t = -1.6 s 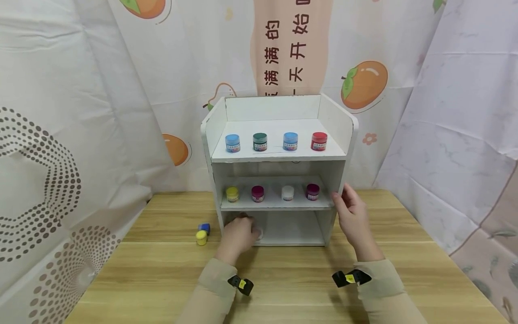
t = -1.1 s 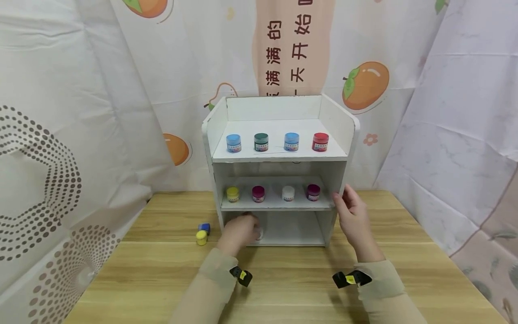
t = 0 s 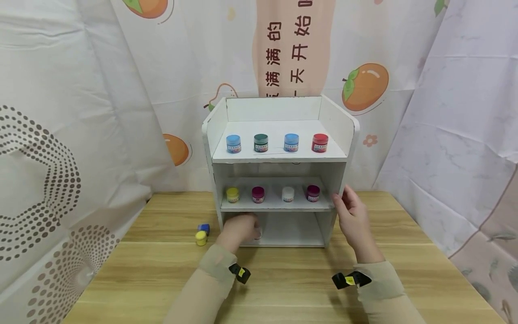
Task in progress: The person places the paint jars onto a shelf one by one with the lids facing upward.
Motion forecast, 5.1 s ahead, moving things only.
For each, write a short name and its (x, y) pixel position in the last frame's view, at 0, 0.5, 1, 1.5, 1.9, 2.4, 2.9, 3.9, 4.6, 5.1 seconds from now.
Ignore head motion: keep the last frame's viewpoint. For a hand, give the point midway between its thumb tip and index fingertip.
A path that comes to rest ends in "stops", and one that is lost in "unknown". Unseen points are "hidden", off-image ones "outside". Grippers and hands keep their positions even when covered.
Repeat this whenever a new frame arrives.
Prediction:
left hand: (262, 234) (258, 242) (225, 232) (200, 225) (203, 228) (204, 232) (204, 239) (202, 243) (202, 244) (201, 247)

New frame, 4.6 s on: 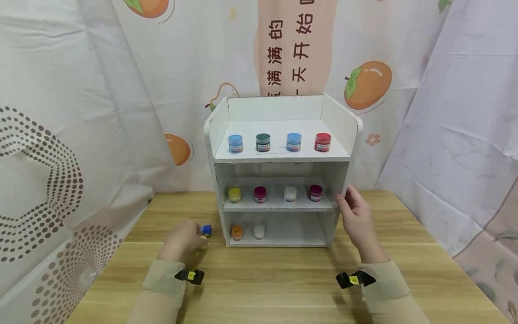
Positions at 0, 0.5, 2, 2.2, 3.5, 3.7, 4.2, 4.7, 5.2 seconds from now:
yellow paint jar: (202, 239) (203, 240) (219, 243) (232, 244) (286, 235) stops
left hand: (204, 244) (204, 248) (220, 250) (233, 251) (289, 241) (290, 238) (292, 235) (292, 236) (286, 240)

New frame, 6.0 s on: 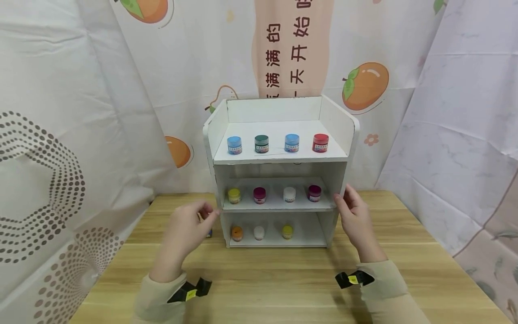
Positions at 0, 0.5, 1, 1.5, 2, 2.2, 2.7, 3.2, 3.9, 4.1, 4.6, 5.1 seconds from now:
left hand: (219, 216) (203, 212) (202, 221) (205, 231) (206, 233) (208, 238) (208, 238) (204, 239) (207, 236) (208, 236) (209, 240) (209, 243)

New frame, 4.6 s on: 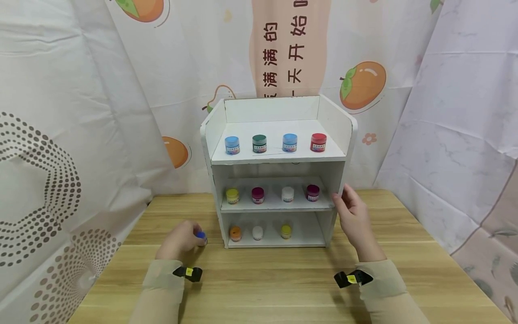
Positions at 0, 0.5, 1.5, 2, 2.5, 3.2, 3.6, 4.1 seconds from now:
dark blue paint jar: (202, 238) (203, 239) (257, 244) (290, 240) (308, 235) (315, 232) stops
left hand: (207, 241) (208, 244) (265, 247) (299, 242) (314, 237) (319, 235) stops

